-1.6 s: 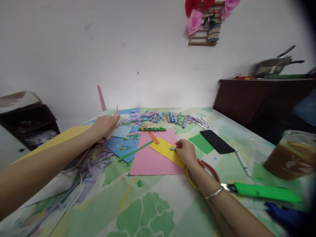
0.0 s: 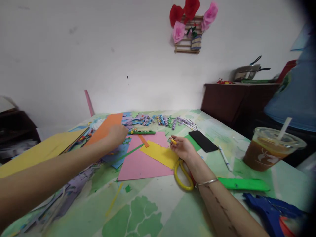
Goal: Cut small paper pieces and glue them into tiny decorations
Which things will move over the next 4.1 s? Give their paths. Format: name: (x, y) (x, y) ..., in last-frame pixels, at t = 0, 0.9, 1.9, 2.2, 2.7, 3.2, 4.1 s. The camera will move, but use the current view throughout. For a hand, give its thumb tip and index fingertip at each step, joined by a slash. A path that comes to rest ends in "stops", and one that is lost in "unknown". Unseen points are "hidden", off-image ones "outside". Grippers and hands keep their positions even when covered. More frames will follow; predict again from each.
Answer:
tiny yellow paper decoration: (173, 141) (162, 144) (170, 145) (170, 146) stops
left hand: (134, 135)/(134, 129) (160, 140)/(164, 140) (120, 163)/(122, 161) (114, 160)/(118, 158) (118, 163)/(123, 158) (120, 158)/(119, 162) (121, 162)/(123, 159)
right hand: (174, 133)/(172, 134) (164, 141)/(165, 139) (168, 141)/(169, 141) (166, 146)/(162, 142) (139, 177)/(131, 175) (121, 202)/(113, 196) (132, 194)/(128, 193)

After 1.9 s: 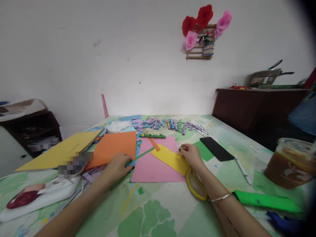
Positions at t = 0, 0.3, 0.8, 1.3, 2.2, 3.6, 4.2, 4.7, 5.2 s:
long green paper strip: (140, 156) (139, 156) (139, 155) (141, 150) (142, 156) (141, 152) (145, 150) (143, 146) (146, 142)
small green paper piece: (141, 191) (141, 191) (141, 191) hidden hidden hidden (143, 175) hidden hidden
left hand: (132, 164)/(134, 162) (127, 161)/(130, 159) (131, 164)/(135, 160) (132, 159)/(131, 164) (134, 164)/(136, 160) (141, 166)/(144, 166) (141, 170)/(144, 168) (141, 170)/(145, 166) (152, 184)/(157, 172)
right hand: (179, 146)/(180, 146) (177, 151)/(173, 147) (151, 180)/(144, 177) (135, 203)/(127, 196) (144, 197)/(141, 195) (150, 183)/(141, 180) (144, 175)/(143, 174) (142, 174)/(145, 172) (146, 169)/(149, 167)

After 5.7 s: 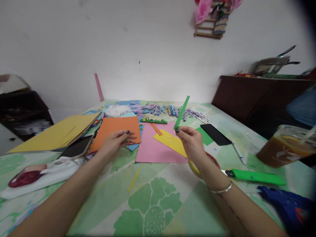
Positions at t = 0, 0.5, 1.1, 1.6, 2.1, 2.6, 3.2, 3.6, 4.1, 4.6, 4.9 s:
long green paper strip: (182, 113) (177, 114) (151, 126) (139, 130) (140, 127) (143, 127) (134, 131) (139, 131) (138, 132) (143, 133) (143, 133)
left hand: (131, 132)/(134, 134) (135, 147)/(142, 133) (152, 153)/(152, 149) (154, 154)/(153, 153) (153, 152)/(152, 150) (152, 152)/(151, 151) (152, 152)/(151, 151) (152, 152)/(151, 151) (153, 152)/(152, 152) (151, 150)/(149, 146) (151, 150)/(148, 148)
right hand: (177, 132)/(179, 130) (173, 134)/(174, 133) (152, 153)/(158, 148) (152, 154)/(156, 150) (152, 153)/(156, 149) (151, 152)/(153, 157) (152, 154)/(153, 157) (153, 155)/(153, 158) (153, 156)/(155, 158) (189, 156)/(193, 153) (196, 159)/(201, 157)

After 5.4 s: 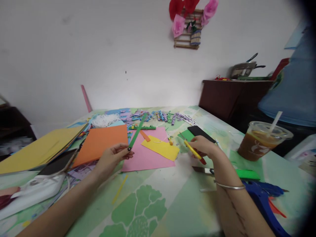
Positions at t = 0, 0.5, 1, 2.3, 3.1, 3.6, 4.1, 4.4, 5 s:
long green paper strip: (138, 130) (140, 119) (138, 125) (146, 128) (142, 150) stops
scissors with yellow and red handles: (194, 151) (182, 132) (154, 160) (147, 161) (150, 158) (151, 162) stops
left hand: (132, 148)/(130, 148) (130, 139)/(129, 138) (128, 141)/(126, 140) (133, 145)/(131, 144) (131, 144)/(129, 143) (131, 149)/(131, 147) stops
right hand: (185, 145)/(189, 146) (176, 135)/(175, 124) (152, 167)/(152, 162) (144, 169)/(149, 163) (148, 164)/(150, 160) (148, 172)/(152, 159) (148, 172)/(150, 157) (147, 172)/(150, 159) (147, 171)/(155, 165)

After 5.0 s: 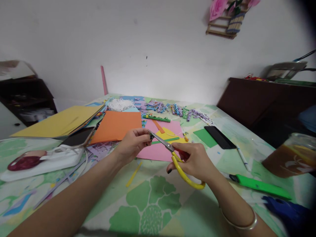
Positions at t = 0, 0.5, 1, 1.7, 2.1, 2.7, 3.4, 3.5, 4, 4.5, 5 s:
scissors with yellow and red handles: (177, 157) (181, 151) (180, 151) (175, 155) stops
left hand: (154, 138)/(153, 137) (153, 136)/(152, 133) (151, 134)/(152, 132) (156, 138)/(156, 137) (155, 138)/(155, 137) (155, 141)/(156, 138) (152, 143)/(156, 142) (152, 143)/(156, 143) (152, 142)/(155, 142) stops
right hand: (166, 163)/(175, 159) (168, 153)/(173, 147) (167, 153)/(173, 147) (166, 158)/(169, 147) (166, 158)/(169, 146) (165, 161)/(170, 147) (164, 161)/(169, 147) (165, 161)/(169, 147) (164, 163)/(169, 147) (167, 162)/(169, 147) (166, 162)/(170, 147)

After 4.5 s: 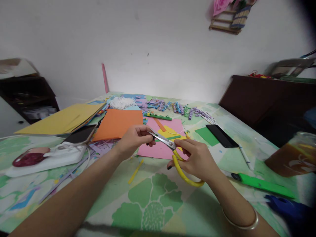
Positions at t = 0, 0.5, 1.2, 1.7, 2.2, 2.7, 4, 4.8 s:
left hand: (153, 139)/(156, 139) (153, 139)/(155, 138) (156, 134)/(156, 133) (149, 127)/(152, 128) (155, 131)/(155, 127) (157, 133)/(155, 128) (154, 135)/(155, 126) (155, 133)/(154, 125)
right hand: (168, 160)/(171, 145) (168, 160)/(172, 145) (171, 152)/(175, 143) (169, 153)/(175, 146) (169, 154)/(176, 141) (167, 156)/(174, 145) (167, 160)/(173, 146) (170, 153)/(175, 148)

